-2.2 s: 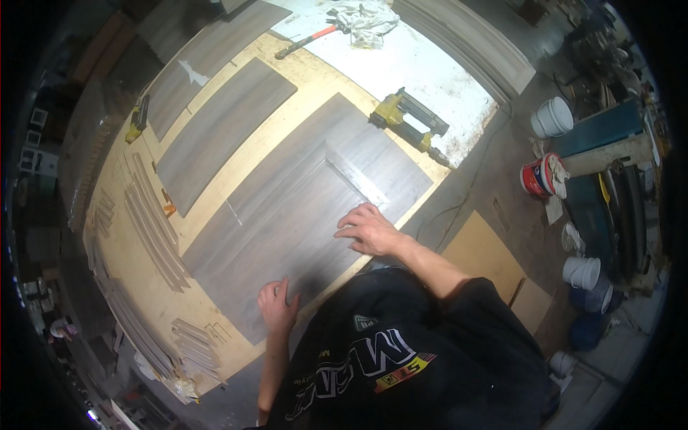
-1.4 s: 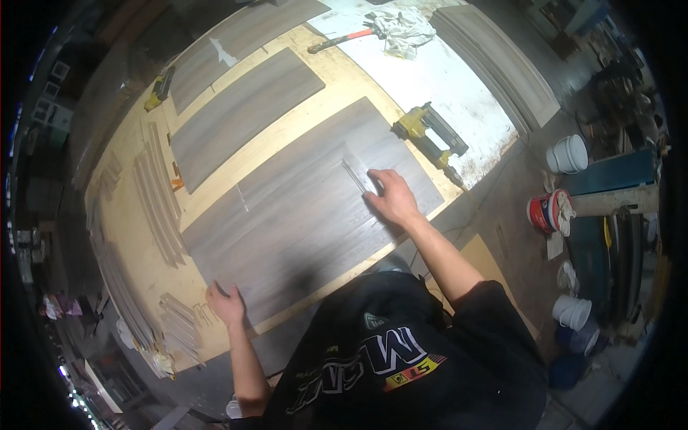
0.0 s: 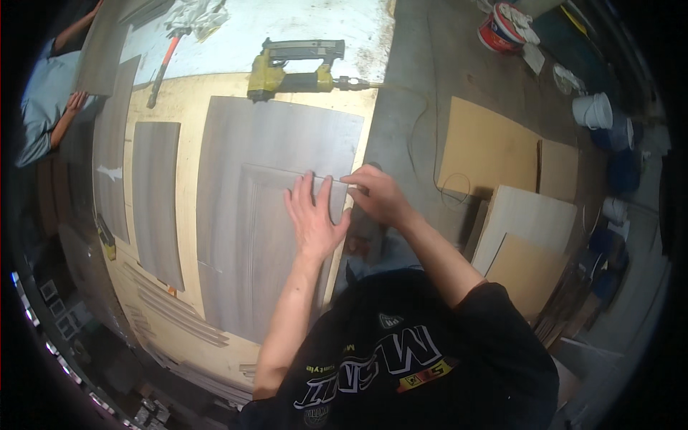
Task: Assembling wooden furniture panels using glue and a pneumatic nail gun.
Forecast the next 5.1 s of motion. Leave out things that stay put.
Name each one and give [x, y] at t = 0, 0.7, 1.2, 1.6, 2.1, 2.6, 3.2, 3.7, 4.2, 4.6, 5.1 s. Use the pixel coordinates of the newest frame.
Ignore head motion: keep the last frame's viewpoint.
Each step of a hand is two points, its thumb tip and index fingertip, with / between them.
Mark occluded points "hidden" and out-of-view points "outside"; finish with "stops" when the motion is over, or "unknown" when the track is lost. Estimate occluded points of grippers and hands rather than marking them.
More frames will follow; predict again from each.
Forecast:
grey wood-grain cabinet door panel: [282, 258] [275, 247] [276, 245] [287, 258] [305, 254] [304, 253] [301, 253] [302, 253] [302, 253] [294, 263] [288, 282]
yellow pneumatic nail gun: [292, 73] [292, 73] [348, 89] [420, 221] [381, 237] [381, 236] [381, 236] [378, 236] [397, 231] [430, 228] [433, 184]
short mitred wooden trim strip: [292, 180] [288, 179] [291, 180] [301, 190] [310, 192] [310, 192] [305, 191] [306, 190] [307, 190] [327, 211] [348, 244]
left hand: [344, 210]/[328, 180] [340, 210]/[326, 182] [341, 209]/[329, 181] [346, 217]/[336, 193] [341, 220]/[331, 195] stops
right hand: [354, 192]/[344, 181] [311, 93]/[295, 79] [342, 119]/[352, 59] [420, 238]/[418, 197] [381, 258]/[376, 222] [381, 256]/[375, 220] [382, 255]/[377, 218] [381, 256]/[372, 221] [402, 252]/[393, 212] [434, 247]/[432, 208] [442, 202]/[429, 166]

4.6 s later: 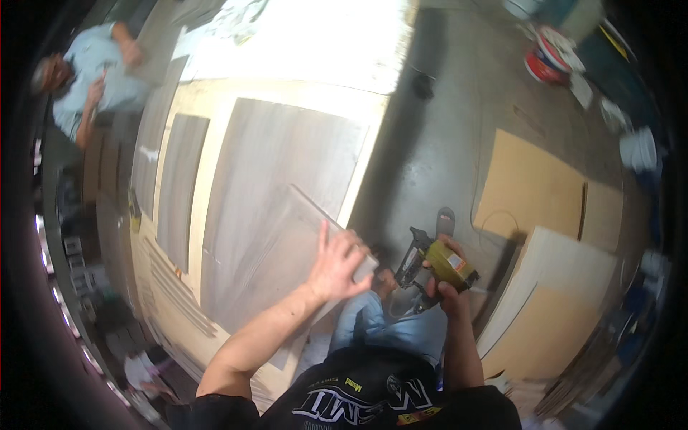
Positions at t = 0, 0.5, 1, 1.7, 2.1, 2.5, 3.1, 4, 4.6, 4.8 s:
grey wood-grain cabinet door panel: [282, 269] [268, 284] [275, 274] [266, 281] [265, 277] [264, 273] [265, 279] [272, 280] [279, 266] [278, 266]
yellow pneumatic nail gun: [439, 263] [449, 214] [424, 231] [311, 101] [310, 113] [310, 113] [310, 113] [427, 174] [382, 231] [382, 230]
short mitred wooden trim strip: [328, 224] [341, 262] [345, 269] [349, 268] [345, 266] [342, 266] [346, 268] stops
left hand: [368, 275]/[366, 251] [333, 229]/[303, 216] [338, 241]/[315, 225] [347, 237]/[323, 219] [332, 242]/[319, 227] [331, 242]/[319, 229] [332, 249]/[319, 228] [343, 246]/[317, 229] [343, 244]/[312, 231] [343, 245]/[311, 231]
right hand: [436, 286]/[445, 241] [453, 234]/[447, 192] [430, 249]/[414, 209] [311, 124]/[279, 99] [346, 251]/[346, 228] [348, 251]/[342, 230] [351, 196]/[342, 179] [436, 189]/[418, 153] [390, 252]/[366, 218] [391, 250]/[368, 215]

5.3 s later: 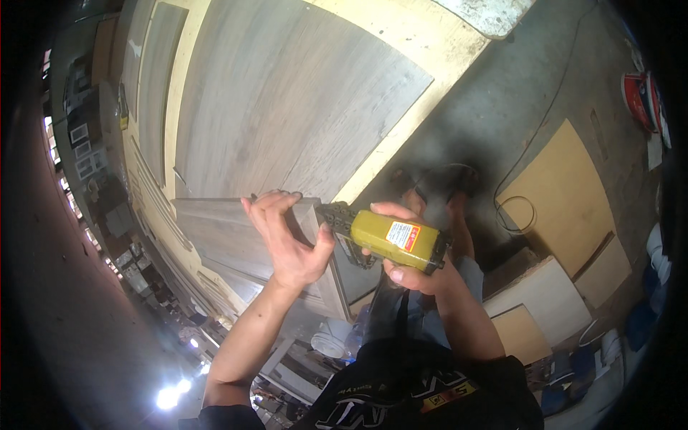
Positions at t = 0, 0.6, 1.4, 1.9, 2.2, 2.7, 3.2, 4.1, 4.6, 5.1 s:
grey wood-grain cabinet door panel: [239, 245] [238, 246] [259, 224] [302, 181] [283, 176] [269, 186] [279, 185] [266, 196] [316, 145] [235, 235]
yellow pneumatic nail gun: [389, 239] [471, 215] outside stops
short mitred wooden trim strip: [328, 269] [331, 265] [360, 256] [381, 296] [284, 274] [243, 260] [226, 243] [216, 257] [220, 267] [220, 267]
short mitred wooden trim strip: hidden hidden hidden hidden hidden hidden hidden [232, 310] [232, 310] [268, 251]
left hand: [330, 227]/[296, 197] [335, 215]/[302, 190] [330, 277]/[318, 272] [324, 274]/[313, 255] [223, 240]/[225, 229] [260, 257]/[249, 262] [240, 249]/[233, 247] [256, 280]/[233, 269] [259, 310]/[256, 311] [241, 301]/[242, 296]
right hand: [389, 272]/[380, 201] [447, 271]/[454, 164] [311, 198]/[303, 171] [414, 255]/[418, 231] [329, 306]/[328, 286] [285, 51]/[281, 21] [345, 80]/[349, 53] [349, 87]/[358, 68] [406, 76]/[411, 45] [248, 256]/[248, 230]

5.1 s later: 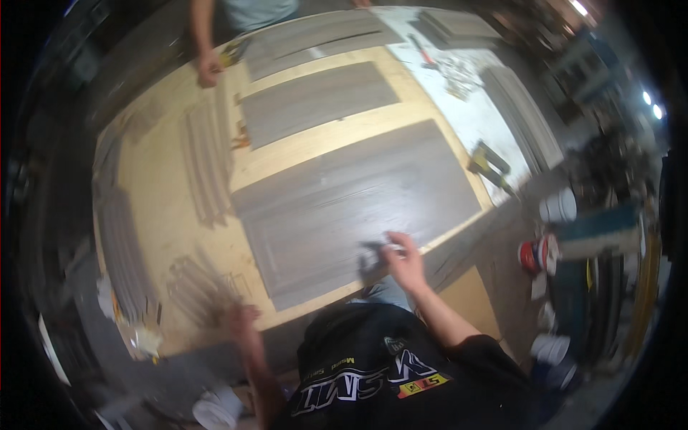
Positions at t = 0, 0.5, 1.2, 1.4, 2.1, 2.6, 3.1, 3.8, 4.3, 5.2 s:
grey wood-grain cabinet door panel: [328, 239] [361, 225] [373, 225] [376, 224] [384, 222] [381, 228] [395, 224] [415, 209] [417, 207] [429, 217]
yellow pneumatic nail gun: [489, 167] [489, 167] [489, 167] [489, 167] [489, 167] [489, 167] [489, 167] [489, 167] [486, 168] [454, 262]
short mitred wooden trim strip: [310, 272] [413, 218] [369, 212] [367, 217] [367, 233] [362, 222] [380, 200] [364, 187] [345, 185] [362, 152]
left hand: [249, 310]/[248, 306] [396, 264]/[394, 254] [397, 177]/[394, 171] [398, 178]/[395, 171] [407, 180]/[401, 171] [405, 175]/[396, 165] [425, 171]/[413, 160] [446, 236]/[456, 217] [443, 238]/[453, 222] [447, 227]/[457, 216]
right hand: [387, 248]/[391, 233] [432, 229]/[437, 216] [414, 209]/[423, 190] [415, 204]/[423, 186] [417, 206]/[424, 189] [430, 248]/[426, 257] [447, 235]/[441, 245] [499, 200]/[498, 199] [478, 174]/[481, 151] [452, 268]/[458, 251]

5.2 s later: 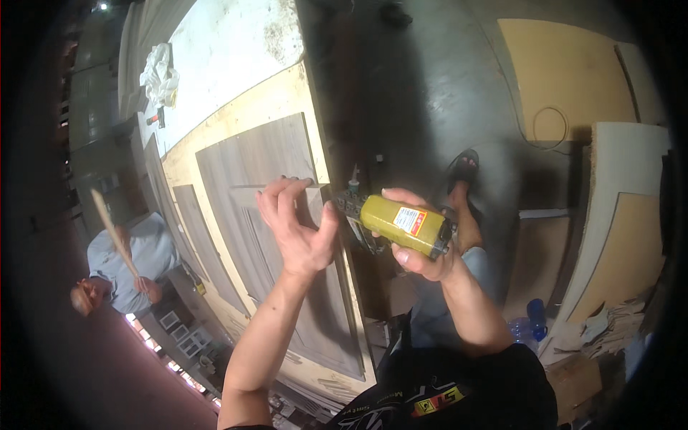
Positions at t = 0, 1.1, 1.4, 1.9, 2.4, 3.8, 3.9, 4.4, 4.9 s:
grey wood-grain cabinet door panel: [282, 274] [283, 284] [299, 296] [281, 294] [287, 292] [294, 310] [300, 310] [307, 326] [317, 297]
yellow pneumatic nail gun: [398, 223] [447, 221] [450, 191] [435, 169] [406, 198] [319, 65] [239, 71] [226, 80] [226, 80]
short mitred wooden trim strip: hidden hidden hidden hidden hidden hidden hidden [269, 359] [281, 330]
short mitred wooden trim strip: [271, 197] [272, 196] [338, 225] [344, 253] [363, 271] [373, 272] [380, 270] [368, 275] [375, 253]
left hand: [326, 208]/[307, 183] [342, 210]/[319, 188] [411, 285]/[399, 259] [324, 221]/[289, 216] [353, 243]/[315, 233] [352, 221]/[321, 219] [346, 214]/[322, 217] [396, 310]/[368, 311] [319, 338]/[313, 342]
right hand: [396, 255]/[384, 196] [448, 255]/[444, 186] [457, 225]/[453, 153] [452, 200]/[427, 148] [429, 230]/[387, 186] [369, 106]/[278, 65] [296, 70]/[206, 79] [275, 138]/[233, 139] [438, 243]/[411, 208]

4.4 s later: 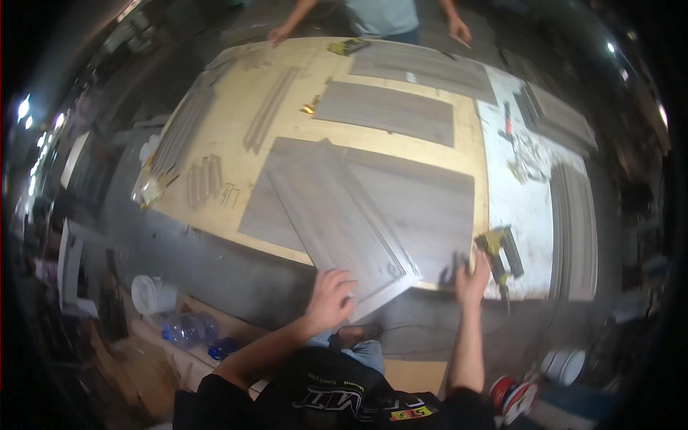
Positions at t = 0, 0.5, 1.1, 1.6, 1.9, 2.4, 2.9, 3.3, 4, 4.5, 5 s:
grey wood-grain cabinet door panel: [335, 220] [342, 219] [341, 225] [343, 224] [347, 229] [345, 250] [342, 229] [364, 179] [354, 220] stops
short mitred wooden trim strip: [296, 157] [305, 157] [274, 199] [277, 203] [271, 203] [266, 224] [249, 201] hidden hidden hidden hidden
short mitred wooden trim strip: [385, 295] [389, 295] [426, 250] [431, 240] [431, 244] [429, 270] [447, 251] hidden hidden hidden hidden
left hand: [352, 301]/[355, 284] [286, 189]/[279, 177] [264, 237]/[261, 215] [266, 246]/[268, 226] [260, 246]/[260, 227] [253, 265]/[249, 246] [235, 218]/[235, 215] [282, 134]/[283, 137] [279, 233]/[272, 210] [269, 233]/[269, 212] [270, 230]/[269, 208]
right hand: [464, 266]/[477, 248] [377, 322]/[397, 310] [419, 287]/[434, 271] [429, 292]/[434, 268] [420, 287]/[429, 270] [414, 312]/[428, 292] [452, 289]/[471, 267] [464, 188]/[474, 187] [435, 263]/[442, 246] [436, 271]/[441, 253] [435, 268]/[441, 251]

